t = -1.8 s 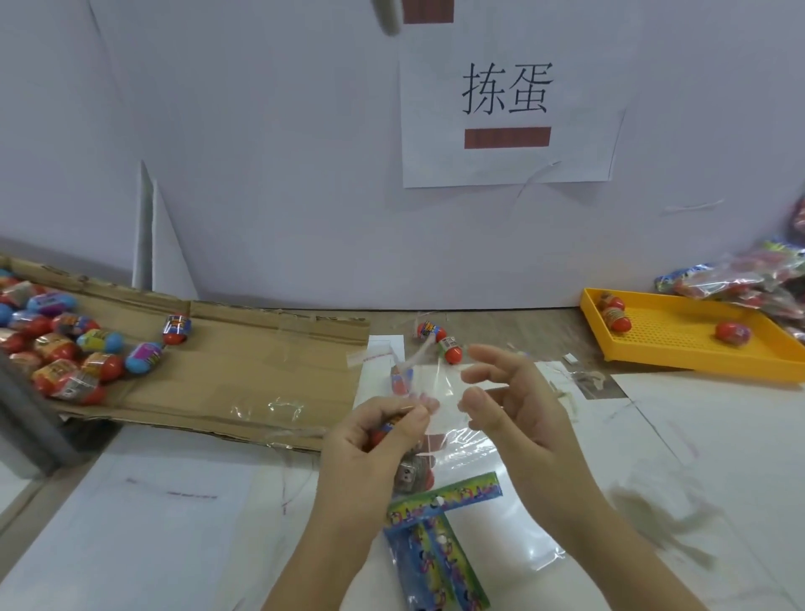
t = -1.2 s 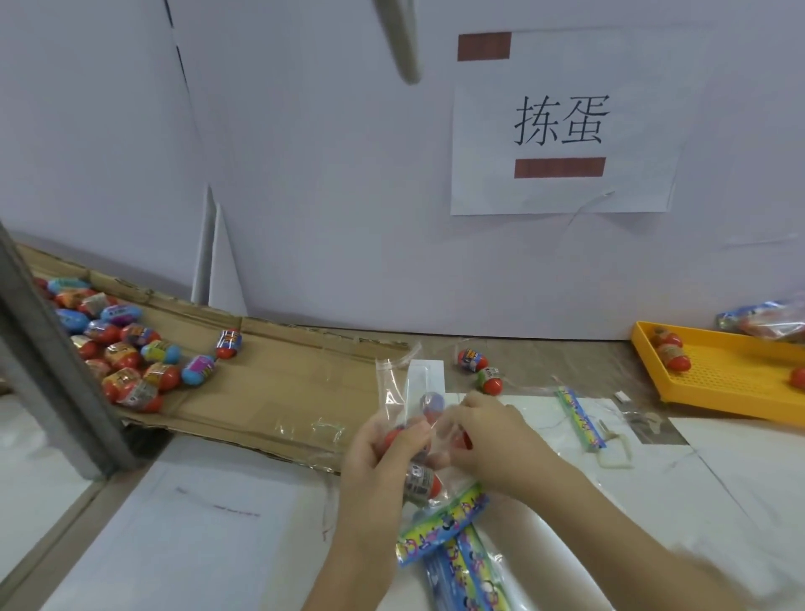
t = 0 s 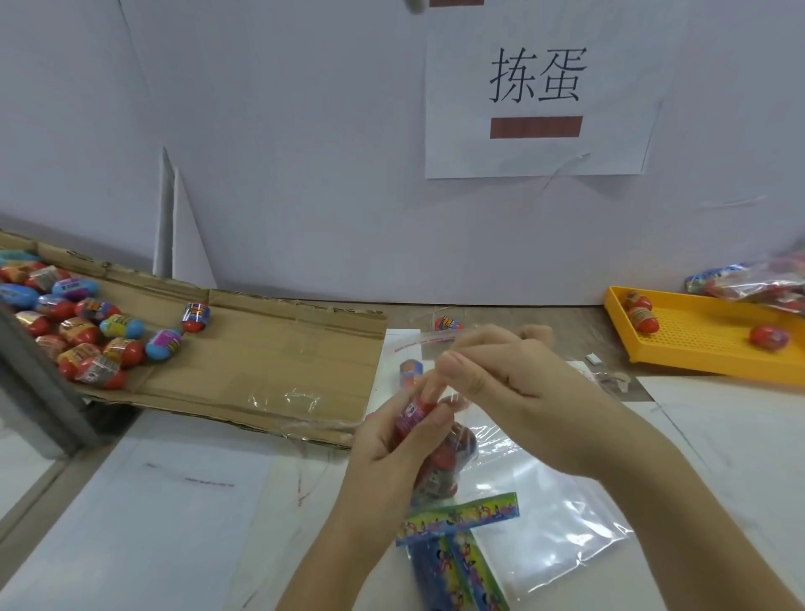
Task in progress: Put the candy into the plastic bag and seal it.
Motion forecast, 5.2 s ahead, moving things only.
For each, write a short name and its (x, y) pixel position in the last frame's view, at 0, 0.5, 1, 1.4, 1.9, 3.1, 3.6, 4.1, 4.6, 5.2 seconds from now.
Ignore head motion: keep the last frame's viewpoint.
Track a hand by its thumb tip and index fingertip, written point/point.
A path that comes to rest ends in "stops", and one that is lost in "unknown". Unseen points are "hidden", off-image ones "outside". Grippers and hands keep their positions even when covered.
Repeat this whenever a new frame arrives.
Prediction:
clear plastic bag with colorful header: (440, 447) (379, 425) (379, 425) (441, 445) (444, 449) (434, 467) (435, 467) (381, 451) (394, 453) (396, 431)
red egg candy with purple wrapper: (415, 417) (359, 414) (361, 407) (429, 437) (423, 437) (420, 450) (420, 459) (368, 437) (380, 441) (379, 424)
red egg candy with pink wrapper: hidden hidden (445, 339) (447, 317) (460, 416) (445, 434) (448, 444) (394, 416) (406, 421) (406, 397)
left hand: (455, 416)/(467, 389) (361, 371)/(390, 370) (393, 396)/(394, 370) (481, 452)/(457, 383) (480, 443)/(473, 406) (412, 383)/(407, 337) (408, 386)/(421, 355) (350, 376)/(349, 356) (363, 379)/(363, 355) (357, 374)/(361, 358)
right hand: (442, 352)/(424, 405) (434, 427)/(402, 379) (432, 348)/(426, 325) (441, 325)/(437, 295) (430, 368)/(432, 400) (411, 346)/(410, 349) (463, 324)/(465, 336) (592, 375)/(558, 326) (551, 354)/(531, 303) (557, 334)/(521, 308)

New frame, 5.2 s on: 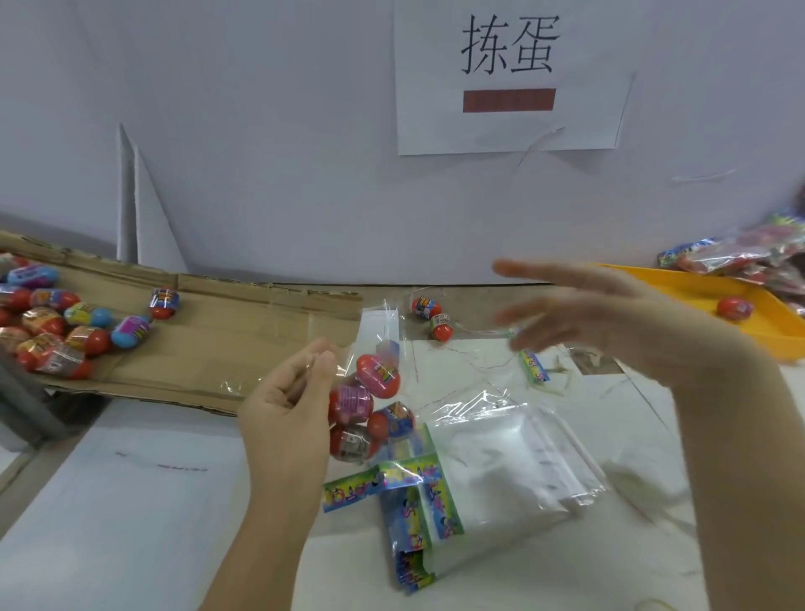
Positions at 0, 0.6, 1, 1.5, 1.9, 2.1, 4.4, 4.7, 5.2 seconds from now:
clear plastic bag with colorful header: (367, 409) (383, 400) (384, 407) (393, 406) (397, 399) (392, 399) outside stops
red egg candy with purple wrapper: (351, 403) (352, 389) (356, 384) (362, 381) (371, 386) (352, 379) hidden hidden hidden
red egg candy with pink wrapper: (377, 375) (378, 360) (387, 363) (398, 360) (395, 357) (384, 355) hidden hidden hidden
stack of clear plastic bags: (484, 489) (484, 489) (484, 489) (484, 489) (484, 489) (484, 489) (484, 489) (484, 489) (467, 503)
left hand: (327, 354)/(329, 338) (339, 361)/(346, 337) (333, 357)/(340, 341) (321, 363)/(312, 374) (368, 375)/(354, 326) (337, 364)/(355, 332) (421, 458)/(418, 428) (415, 458)/(418, 442) (446, 479)/(436, 401)
right hand: (522, 307)/(487, 282) (376, 346)/(370, 353) (389, 346)/(389, 337) (419, 338)/(427, 340) (418, 337)/(416, 333) (416, 343)/(398, 306) (643, 447)/(656, 408) (521, 526)/(514, 467) (529, 479)/(557, 420)

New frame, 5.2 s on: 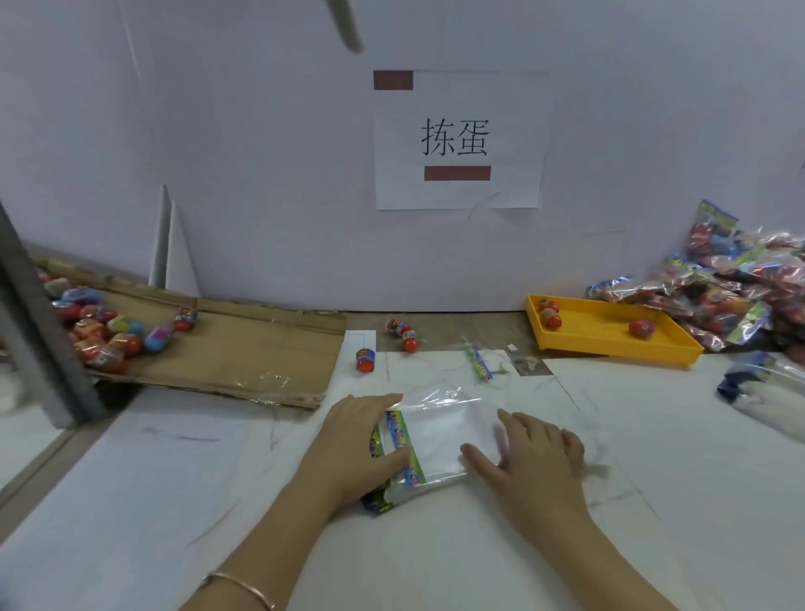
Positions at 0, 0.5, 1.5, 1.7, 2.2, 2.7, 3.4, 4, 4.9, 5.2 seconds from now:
clear plastic bag with colorful header: (440, 438) (444, 435) (411, 404) (457, 381) hidden hidden (330, 384) (335, 386) (332, 380) (328, 367)
red egg candy with blue wrapper: (365, 360) (365, 360) (365, 360) (365, 360) (365, 360) (365, 360) (370, 332) (376, 294) (326, 375) (314, 370)
left hand: (405, 443)/(399, 386) (407, 425)/(390, 372) (411, 375)/(398, 358) (425, 405)/(396, 352) unknown
right hand: (467, 441)/(493, 402) (462, 407)/(455, 388) (444, 366)/(445, 355) (493, 333)/(495, 323) unknown

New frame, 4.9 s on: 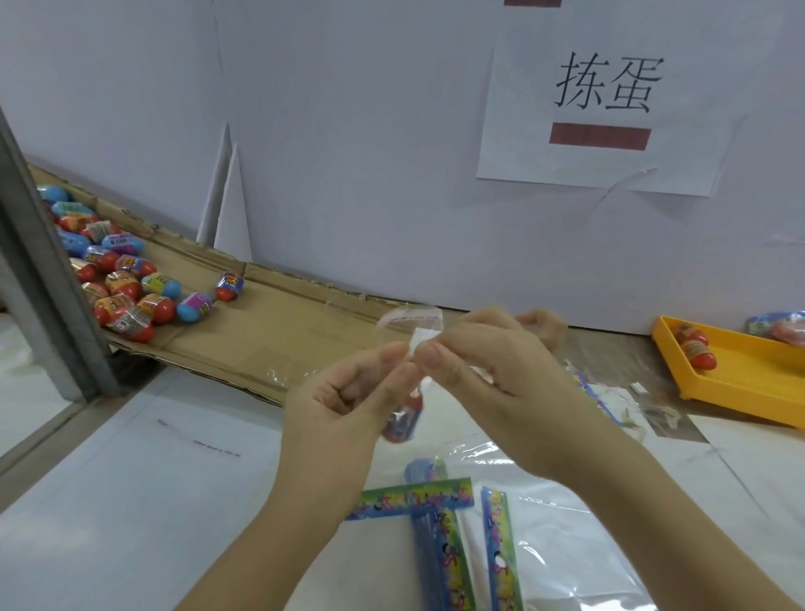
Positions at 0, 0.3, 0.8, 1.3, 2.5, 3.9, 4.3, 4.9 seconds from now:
clear plastic bag with colorful header: (409, 422) (406, 402) (398, 390) (410, 392) (429, 412) (433, 398) (430, 390) (433, 385)
red egg candy with blue wrapper: (402, 416) (387, 406) (384, 410) (386, 411) (405, 415) (407, 416) (400, 410) (395, 403)
red egg candy with green wrapper: (496, 356) (496, 356) (496, 356) (505, 349) (450, 370) (470, 329) (467, 362) (454, 356)
left hand: (420, 377)/(420, 345) (379, 356)/(391, 340) (419, 401)/(422, 392) (424, 410)/(405, 359) (441, 424)/(424, 340) (461, 434)/(426, 336) (446, 427)/(421, 333) (431, 402)/(395, 310)
right hand: (413, 349)/(415, 382) (391, 374)/(427, 290) (483, 360)/(469, 327) (476, 348)/(505, 335) (441, 377)/(433, 350) (461, 317)/(455, 291) (472, 292)/(471, 347) (441, 338)/(435, 324)

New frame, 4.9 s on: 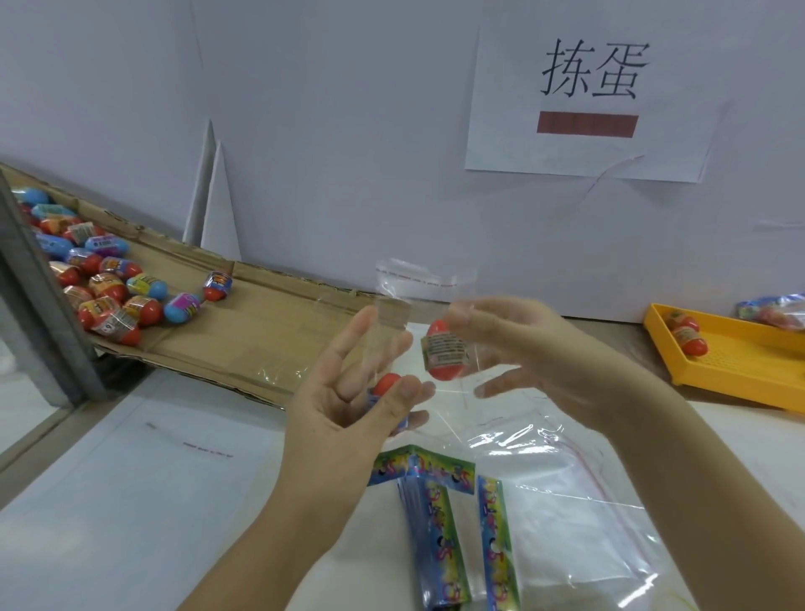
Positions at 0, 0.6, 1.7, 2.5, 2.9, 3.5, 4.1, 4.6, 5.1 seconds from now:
clear plastic bag with colorful header: (423, 378) (391, 375) (423, 400) hidden hidden hidden (405, 395) (418, 398) (424, 398)
red egg candy with blue wrapper: (387, 398) (365, 392) (391, 419) hidden hidden hidden (372, 413) (388, 424) (383, 421)
red egg candy with green wrapper: (444, 349) (402, 383) (438, 425) hidden hidden hidden hidden hidden hidden
red egg candy with blue wrapper: (469, 324) (469, 324) (429, 371) hidden hidden hidden (397, 387) (417, 403) (412, 395)
red egg candy with pink wrapper: hidden hidden hidden hidden hidden hidden (442, 320) (445, 328) (452, 387)
left hand: (420, 395)/(382, 304) (420, 409)/(419, 373) (432, 406)/(439, 359) unknown
right hand: (428, 330)/(425, 317) (470, 285)/(461, 263) (407, 316)/(384, 314) unknown

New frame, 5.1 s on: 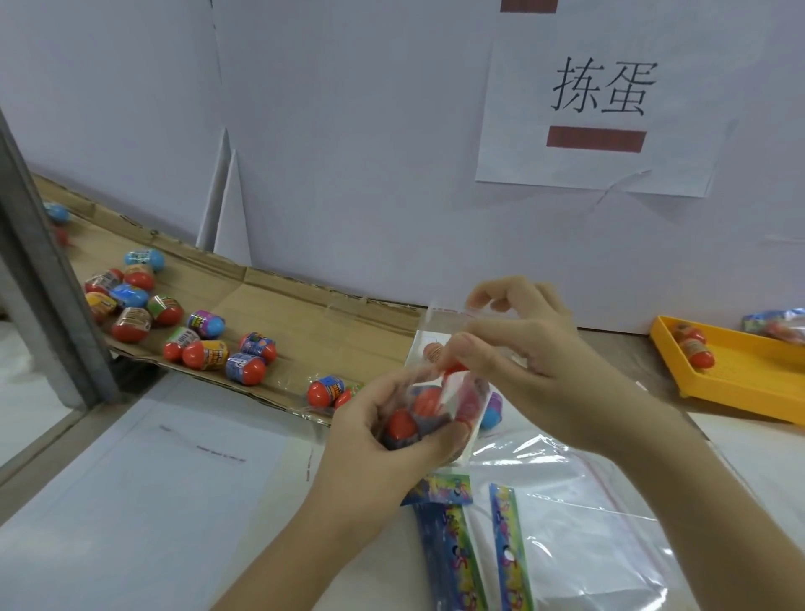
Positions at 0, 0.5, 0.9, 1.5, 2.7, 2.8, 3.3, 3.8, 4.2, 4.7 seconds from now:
clear plastic bag with colorful header: (440, 406) (430, 412) (432, 425) (444, 443) (462, 459) (464, 459) (400, 421) (401, 412) (438, 424) (427, 424)
red egg candy with blue wrapper: (400, 428) (402, 447) (402, 466) (419, 479) (434, 494) (434, 494) (383, 456) (385, 451) (412, 460) (403, 459)
red egg candy with green wrapper: hidden (445, 438) (448, 454) (462, 465) (474, 486) (476, 488) (424, 442) (427, 429) (463, 450) (452, 448)
red egg candy with blue wrapper: (426, 403) (411, 390) (419, 416) (440, 428) (452, 440) (453, 440) (395, 412) (400, 410) (432, 421) (423, 418)
red egg candy with pink wrapper: (468, 396) (457, 387) (451, 395) (466, 412) (483, 420) (485, 420) (417, 388) (413, 374) (446, 387) (455, 397)
left hand: (473, 436)/(456, 371) (455, 401)/(437, 350) (400, 366)/(420, 327) (429, 386)/(445, 337) (447, 405)/(457, 338) (440, 404)/(457, 341) (385, 370)/(372, 350) (396, 385)/(384, 349) (448, 410)/(425, 352) (409, 381)/(413, 374)
right hand: (456, 341)/(447, 372) (447, 362)/(437, 357) (426, 338)/(441, 287) (436, 327)/(425, 331) (479, 319)/(482, 339) (490, 319)/(493, 329) (609, 341)/(578, 352) (569, 330)/(548, 317) (437, 367)/(423, 382) (452, 358)/(433, 354)

